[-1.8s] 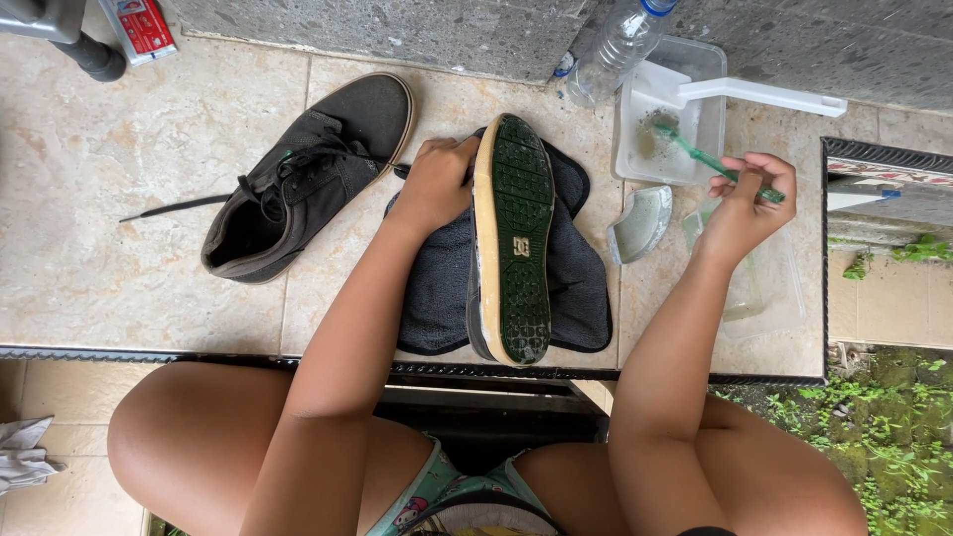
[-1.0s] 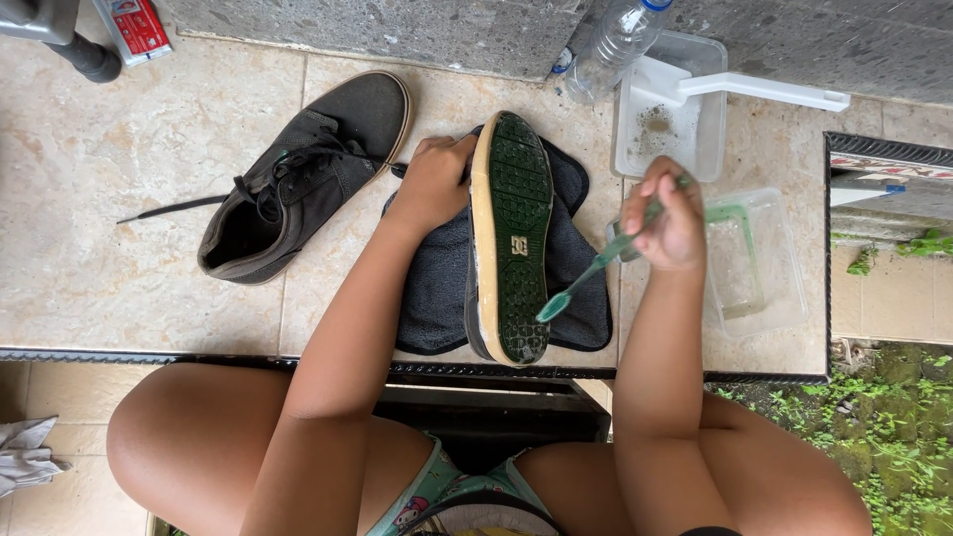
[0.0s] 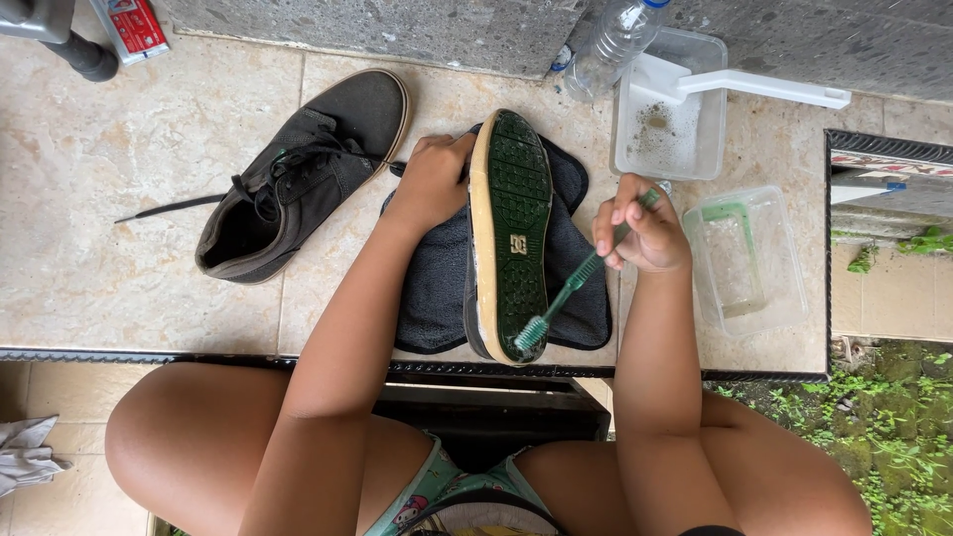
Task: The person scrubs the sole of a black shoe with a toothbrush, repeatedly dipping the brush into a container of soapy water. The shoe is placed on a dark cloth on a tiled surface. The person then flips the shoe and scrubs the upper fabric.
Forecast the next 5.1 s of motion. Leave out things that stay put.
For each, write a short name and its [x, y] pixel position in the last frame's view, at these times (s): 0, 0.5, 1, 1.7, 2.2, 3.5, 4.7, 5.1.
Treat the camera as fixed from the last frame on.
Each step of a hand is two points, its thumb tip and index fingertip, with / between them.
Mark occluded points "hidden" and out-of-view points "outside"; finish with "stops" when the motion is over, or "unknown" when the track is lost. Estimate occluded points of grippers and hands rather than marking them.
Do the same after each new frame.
green toothbrush: [588, 266] [580, 281] [583, 272] [713, 156] [726, 162] [634, 175] [613, 166] [719, 173]
right hand: [631, 208]/[620, 222] [610, 231]/[601, 243] [616, 219]/[612, 232] [765, 153]/[746, 157] [810, 172]/[764, 178] [722, 141]/[686, 165] [650, 151]/[651, 169] [780, 160]/[758, 174]

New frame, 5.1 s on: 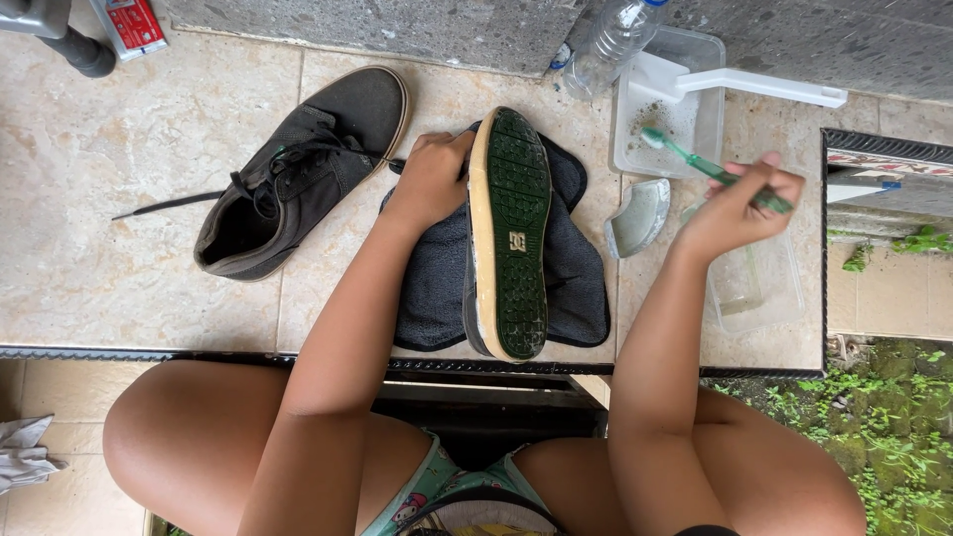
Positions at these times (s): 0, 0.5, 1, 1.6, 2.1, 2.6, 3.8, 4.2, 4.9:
green toothbrush: [716, 171] [707, 161] [611, 161] [624, 162] [634, 168] [713, 176] [634, 171] [632, 168] [717, 161]
right hand: [776, 158]/[755, 172] [768, 149]/[742, 164] [679, 149]/[657, 168] [689, 140]/[669, 165] [694, 141]/[680, 165] [759, 148]/[737, 176] [706, 140]/[678, 169] [693, 137]/[668, 169] [758, 155]/[739, 164]

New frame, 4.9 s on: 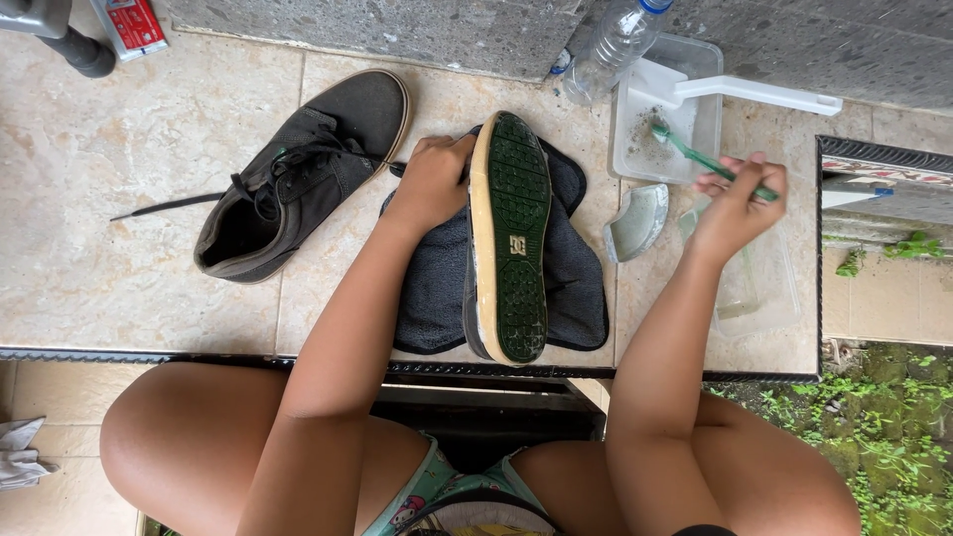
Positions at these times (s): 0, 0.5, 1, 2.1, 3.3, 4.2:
green toothbrush: [715, 165] [719, 167] [603, 178] [632, 186] [714, 174] [595, 181]
right hand: [756, 160]/[736, 168] [783, 171]/[750, 184] [686, 147]/[659, 176] [705, 150]/[681, 177] [805, 195]/[772, 184] [690, 156]/[657, 173]

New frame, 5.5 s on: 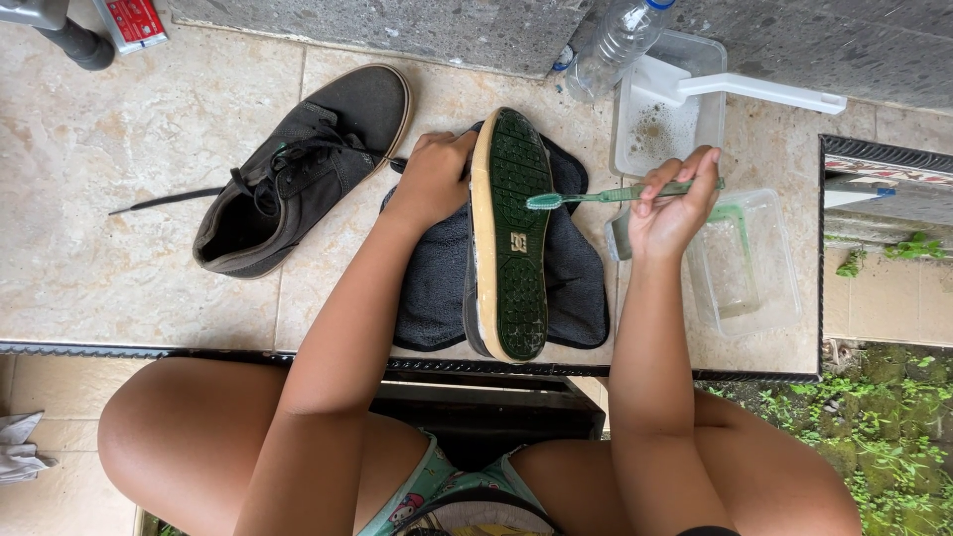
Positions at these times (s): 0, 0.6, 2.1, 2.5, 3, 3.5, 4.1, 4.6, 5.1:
green toothbrush: [625, 194] [628, 194] [666, 178] [615, 191] [618, 194] [632, 195] [599, 195] [592, 199] [598, 214]
right hand: [723, 156]/[688, 178] [720, 151]/[686, 176] [786, 167]/[740, 174] [717, 155]/[679, 178] [716, 155]/[679, 180] [726, 154]/[690, 181] [686, 148]/[653, 178] [677, 152]/[646, 181] [672, 151]/[648, 184]

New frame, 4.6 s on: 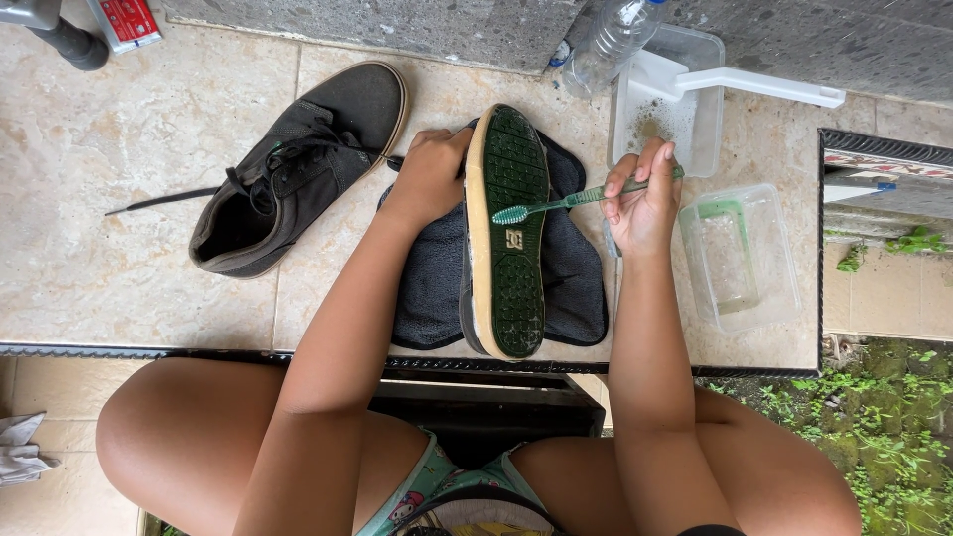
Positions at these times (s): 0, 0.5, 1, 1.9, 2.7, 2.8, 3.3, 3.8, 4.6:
green toothbrush: [590, 195] [596, 211] [625, 202] [715, 173] [597, 207] [592, 207] [597, 210] [583, 220] [609, 218]
right hand: [674, 148]/[644, 177] [669, 146]/[646, 180] [701, 142]/[676, 177] [782, 181]/[748, 189] [705, 166]/[665, 195] [698, 165]/[657, 194] [696, 160]/[661, 192] [675, 160]/[646, 196] [705, 157]/[668, 197]

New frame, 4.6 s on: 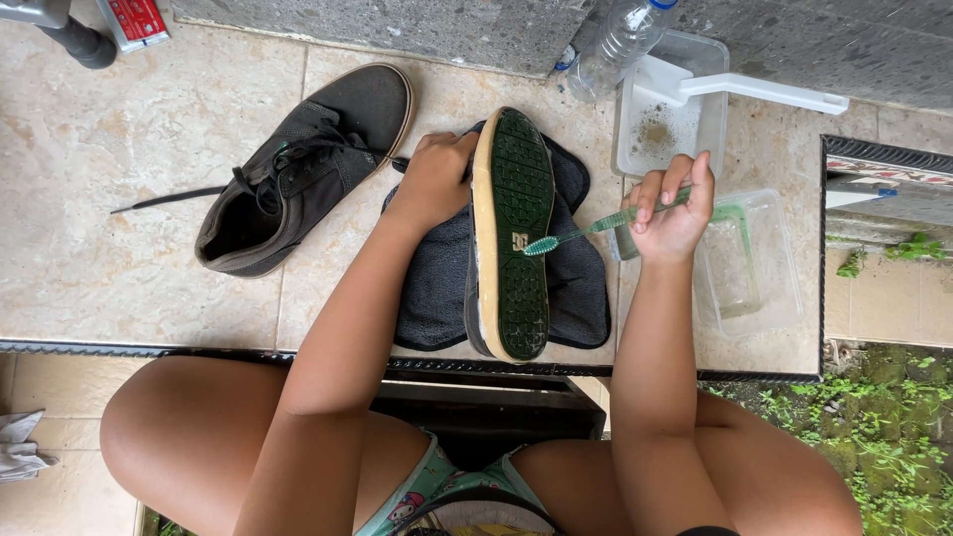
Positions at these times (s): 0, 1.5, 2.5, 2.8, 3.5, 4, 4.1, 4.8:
green toothbrush: [612, 220] [704, 162] [697, 156] [687, 148] [675, 145] [679, 149] [679, 149] [700, 141]
black sneaker with green sole: [511, 235] [517, 235] [524, 220] [518, 206] [543, 160] [473, 226] stops
left hand: [476, 169]/[480, 161] [499, 225]/[498, 152] [487, 271]/[512, 153] [481, 249]/[503, 149] [514, 152]/[549, 131] [442, 243]/[469, 234] [448, 243]/[473, 232] [454, 259]/[443, 261]
right hand: [709, 160]/[672, 199] [743, 147]/[731, 167] [726, 135]/[711, 164] [712, 127]/[696, 153] [699, 127]/[681, 152] [706, 129]/[686, 153] [707, 129]/[686, 153] [757, 138]/[717, 153]

